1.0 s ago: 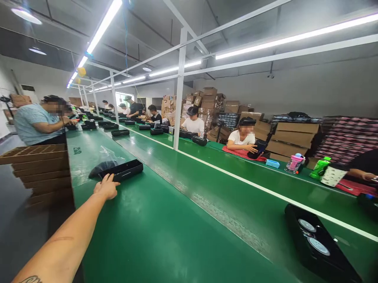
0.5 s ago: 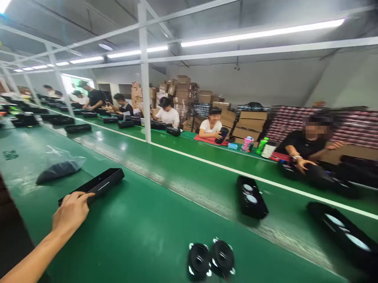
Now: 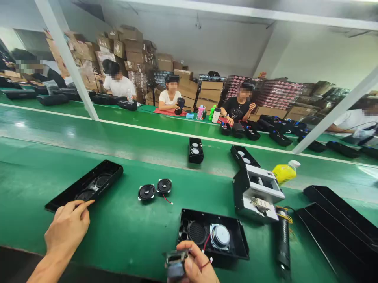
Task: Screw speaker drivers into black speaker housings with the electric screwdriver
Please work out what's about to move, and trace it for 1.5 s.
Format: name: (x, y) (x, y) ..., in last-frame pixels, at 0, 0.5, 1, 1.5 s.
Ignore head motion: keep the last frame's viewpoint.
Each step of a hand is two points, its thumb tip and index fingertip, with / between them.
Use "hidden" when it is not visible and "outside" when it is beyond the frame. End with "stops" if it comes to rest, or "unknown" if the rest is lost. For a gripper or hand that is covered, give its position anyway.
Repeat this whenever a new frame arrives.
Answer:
black speaker housing: (89, 186) (111, 191) stops
round speaker driver with red wire: (176, 265) (212, 272) (171, 256) (190, 226)
left hand: (85, 204)/(92, 202) outside/(229, 277) (166, 268)/(166, 236) (191, 232)/(191, 214)
right hand: (187, 260)/(177, 249) (219, 265)/(201, 276) (229, 266)/(214, 251) (212, 230)/(212, 233)

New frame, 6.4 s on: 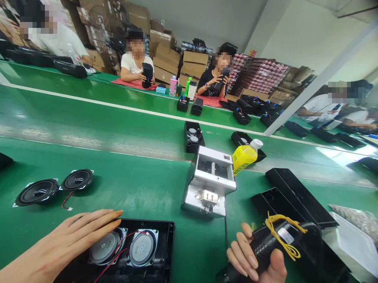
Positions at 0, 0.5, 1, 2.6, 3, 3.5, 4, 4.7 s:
black speaker housing: hidden (145, 248) (149, 252) (158, 250) (153, 249) stops
round speaker driver with red wire: hidden (124, 242) (135, 242) (139, 242) stops
black electric screwdriver: (272, 244) (269, 230) (264, 205) (186, 204) (171, 187) (166, 184) (156, 188) (158, 187)

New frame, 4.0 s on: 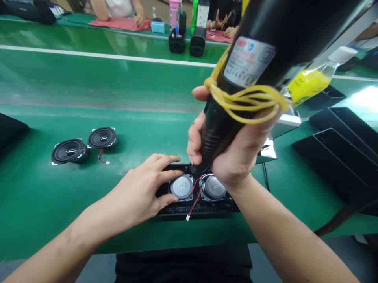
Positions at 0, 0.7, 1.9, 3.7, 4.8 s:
black speaker housing: (197, 191) (196, 193) (191, 192) (212, 196) (208, 196)
round speaker driver with red wire: (181, 186) (182, 186) (180, 187) (200, 190) (199, 190)
black electric screwdriver: (239, 94) (229, 104) outside (235, 120) (202, 114)
left hand: (176, 193)/(185, 176) (176, 192)/(185, 178) (163, 205)/(176, 184) (198, 202)/(181, 156) (199, 199)/(181, 178)

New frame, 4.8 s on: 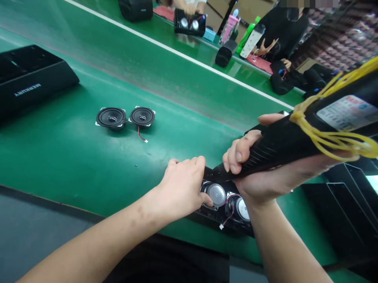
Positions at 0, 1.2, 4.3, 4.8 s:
black speaker housing: (223, 203) (224, 205) (233, 206) (230, 206)
black electric screwdriver: (295, 138) hidden (334, 264) outside
left hand: (212, 203)/(201, 178) (202, 197)/(201, 169) (212, 222)/(217, 197) (211, 219)/(221, 198)

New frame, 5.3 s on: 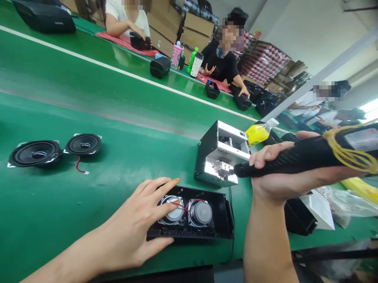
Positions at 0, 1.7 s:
black electric screwdriver: (307, 155) (206, 221)
left hand: (167, 232)/(180, 207) (171, 244)/(179, 206)
right hand: (359, 161)/(293, 133) (211, 254)/(209, 242)

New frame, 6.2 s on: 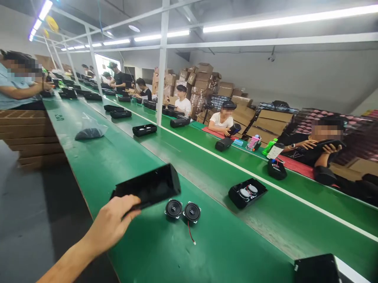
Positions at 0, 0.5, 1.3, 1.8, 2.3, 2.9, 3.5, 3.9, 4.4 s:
black speaker housing: (148, 188) (167, 230) outside stops
round speaker driver with red wire: (174, 208) (174, 208) (176, 207) (180, 227) (180, 229) (181, 232) outside outside outside
round speaker driver with red wire: (191, 211) (204, 216) (227, 223) (243, 255) (245, 262) outside outside outside outside

